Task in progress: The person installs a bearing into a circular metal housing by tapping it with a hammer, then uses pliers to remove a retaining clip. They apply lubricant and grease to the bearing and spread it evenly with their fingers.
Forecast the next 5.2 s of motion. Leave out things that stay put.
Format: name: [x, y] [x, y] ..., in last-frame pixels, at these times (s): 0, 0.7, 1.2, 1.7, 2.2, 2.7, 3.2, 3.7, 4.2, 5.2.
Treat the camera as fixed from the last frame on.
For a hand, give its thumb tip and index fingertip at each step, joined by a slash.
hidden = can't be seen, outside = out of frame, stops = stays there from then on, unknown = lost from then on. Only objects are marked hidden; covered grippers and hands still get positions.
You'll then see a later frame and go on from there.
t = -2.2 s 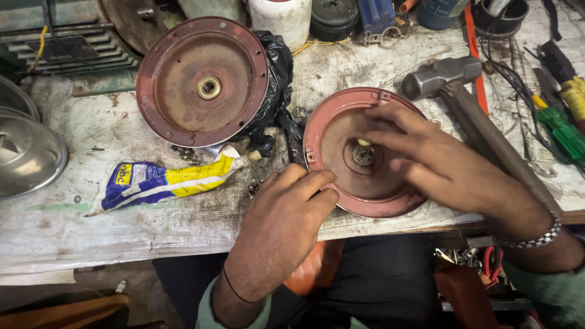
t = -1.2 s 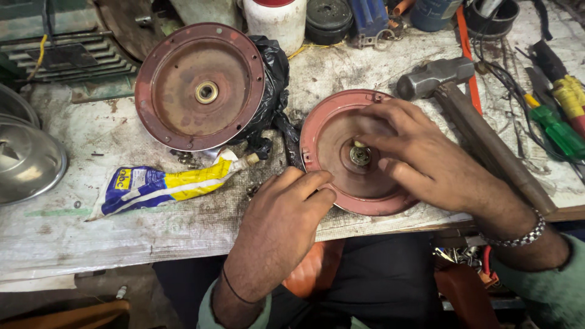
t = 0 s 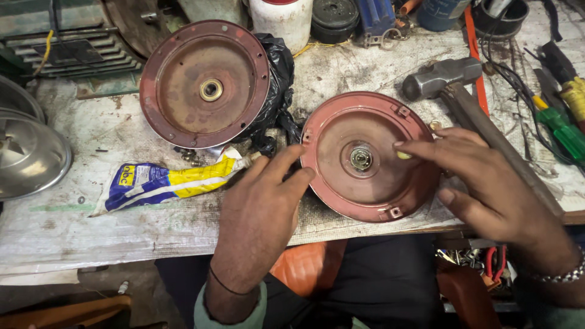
left hand: [292, 195]/[308, 169] [319, 226]/[327, 212] [322, 220]/[336, 199] [322, 223]/[333, 204] [323, 225]/[333, 206] [320, 231]/[336, 209] [320, 228]/[334, 207] [322, 224]/[333, 206] [318, 219]/[330, 202] [294, 200]/[312, 171]
right hand: [435, 191]/[402, 145] [388, 212]/[358, 151] [373, 214]/[362, 161] [387, 251]/[370, 155] [384, 239]/[356, 159] [384, 241]/[360, 152] [385, 255]/[367, 155] [385, 254]/[353, 161] [385, 248]/[357, 146] [402, 269]/[383, 160]

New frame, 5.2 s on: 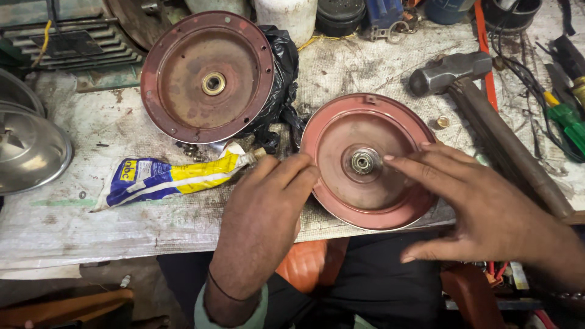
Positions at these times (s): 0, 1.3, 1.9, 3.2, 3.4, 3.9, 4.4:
left hand: [298, 197]/[317, 168] [339, 235]/[349, 218] [338, 236]/[347, 217] [336, 235]/[351, 216] stops
right hand: [407, 268]/[389, 157] [398, 258]/[356, 155] [397, 265]/[361, 160] [419, 250]/[365, 163] [407, 255]/[363, 155] [395, 270]/[363, 161] [397, 269]/[361, 161]

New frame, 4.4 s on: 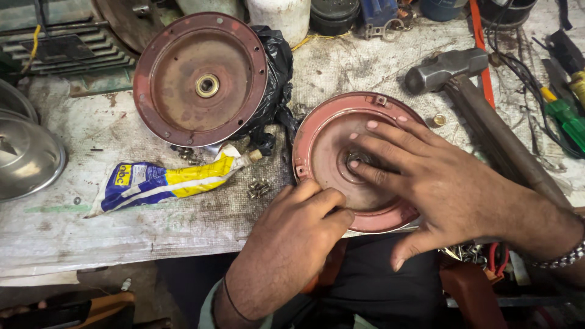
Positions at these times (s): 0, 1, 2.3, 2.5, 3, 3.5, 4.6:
blue and yellow grease tube: [168, 182] [168, 182] [168, 182] [168, 182] [168, 182] [168, 179] [249, 184]
left hand: [335, 236]/[348, 215] [335, 238]/[347, 221] [341, 236]/[354, 218] [339, 236]/[349, 220] [331, 246]/[338, 216] [236, 187]/[220, 155] [305, 187]/[267, 138]
right hand: [396, 269]/[358, 161] [396, 258]/[361, 160] [384, 246]/[363, 160] [400, 249]/[369, 159] [410, 253]/[378, 154] [418, 138]/[403, 99] [442, 160]/[370, 130]

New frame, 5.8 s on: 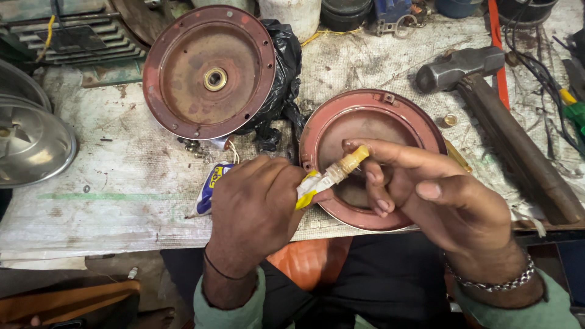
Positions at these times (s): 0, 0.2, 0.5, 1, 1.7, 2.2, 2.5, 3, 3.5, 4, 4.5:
blue and yellow grease tube: [272, 188] [272, 191] [260, 190] [221, 161] [215, 168] stops
left hand: [317, 193]/[300, 181] [318, 194]/[298, 183] [307, 191]/[291, 185] [275, 169]/[252, 128] [306, 206]/[304, 170] [299, 208]/[313, 187] [332, 240]/[353, 215] [325, 234]/[349, 210] [326, 233]/[349, 209] [321, 228]/[339, 208] [320, 228]/[339, 206]
right hand: [433, 190]/[360, 149] [423, 188]/[357, 153] [430, 194]/[360, 153] [439, 159]/[394, 127] [420, 194]/[386, 148] [419, 200]/[384, 159] [411, 181]/[376, 140] [390, 178]/[355, 154] [382, 182]/[352, 151] [355, 237]/[366, 155] [372, 239]/[368, 147]

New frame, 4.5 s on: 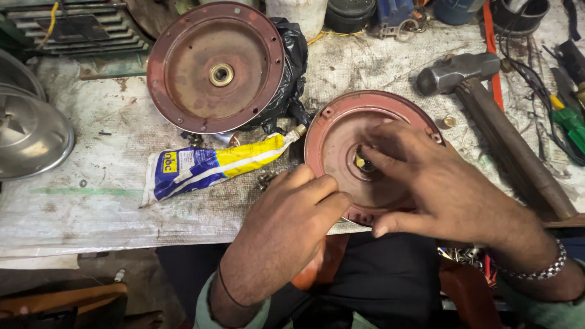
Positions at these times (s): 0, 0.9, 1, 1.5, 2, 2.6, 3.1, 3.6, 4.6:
right hand: [376, 236]/[371, 147] [385, 247]/[360, 152] [381, 245]/[355, 154] [418, 242]/[377, 159] [388, 249]/[367, 159] [390, 244]/[366, 151] [399, 251]/[371, 150] [395, 251]/[374, 149] [407, 261]/[366, 154]

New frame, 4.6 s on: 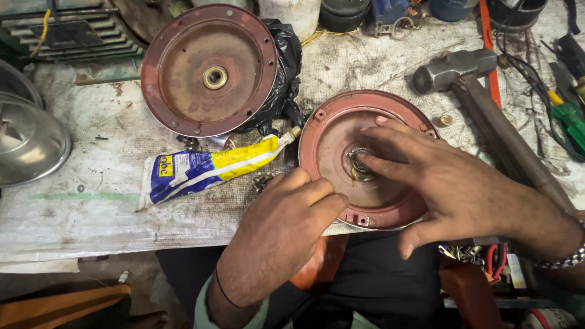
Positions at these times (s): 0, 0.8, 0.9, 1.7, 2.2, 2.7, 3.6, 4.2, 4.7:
left hand: [321, 225]/[341, 205] [321, 226]/[340, 207] [321, 226]/[341, 205] [320, 226]/[340, 205] [326, 228]/[344, 209] [334, 233]/[351, 212] [350, 239]/[362, 210] [329, 216]/[328, 193] [321, 210]/[318, 189]
right hand: [404, 261]/[363, 154] [418, 250]/[369, 156] [415, 255]/[366, 157] [399, 259]/[374, 154] [396, 249]/[380, 151] [399, 245]/[386, 141] [398, 245]/[377, 147] [400, 196]/[392, 116] [503, 112]/[383, 133]

